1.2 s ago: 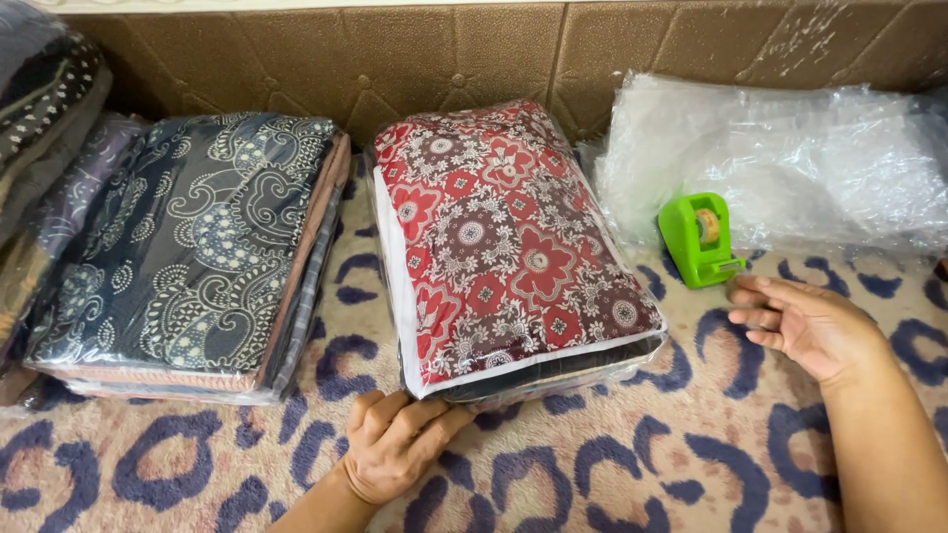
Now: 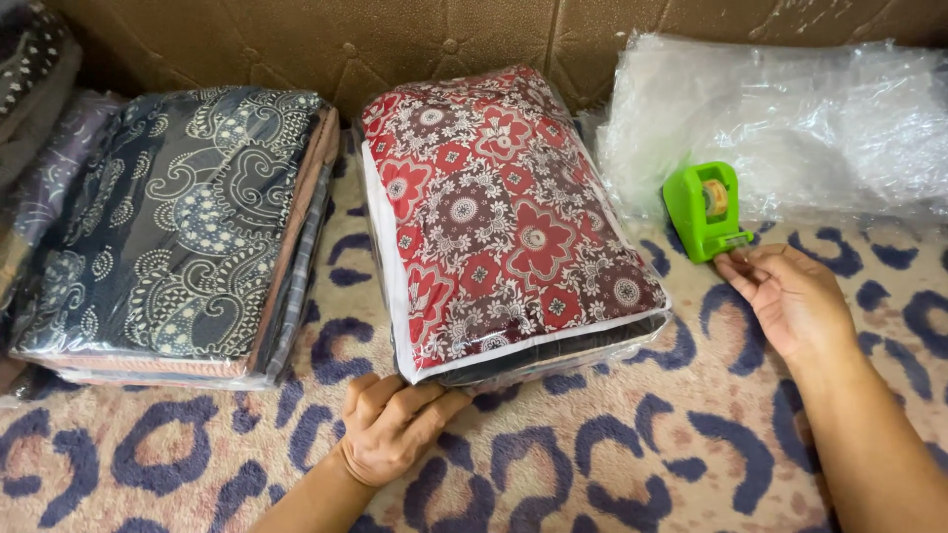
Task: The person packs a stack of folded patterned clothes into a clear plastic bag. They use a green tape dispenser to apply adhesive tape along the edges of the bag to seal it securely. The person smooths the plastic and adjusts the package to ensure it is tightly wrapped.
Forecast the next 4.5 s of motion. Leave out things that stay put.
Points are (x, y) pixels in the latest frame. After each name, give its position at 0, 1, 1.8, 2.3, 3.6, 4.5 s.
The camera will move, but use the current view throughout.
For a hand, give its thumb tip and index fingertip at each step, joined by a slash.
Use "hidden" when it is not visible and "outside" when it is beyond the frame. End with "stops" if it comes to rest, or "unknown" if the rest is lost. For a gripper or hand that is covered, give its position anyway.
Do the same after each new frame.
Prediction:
red floral clothes stack in clear plastic bag: (504, 230) (504, 230) (504, 230) (504, 230) (488, 251) (451, 380)
left hand: (459, 406)/(465, 392) (442, 405)/(458, 391) (448, 394)/(474, 369) (442, 397)/(472, 366) (345, 294)/(419, 273) (280, 475)/(305, 345)
right hand: (750, 260)/(753, 260) (773, 279)/(777, 277) (478, 390)/(497, 402) (482, 375)/(501, 387) (628, 309)/(591, 324) (588, 327)/(574, 283)

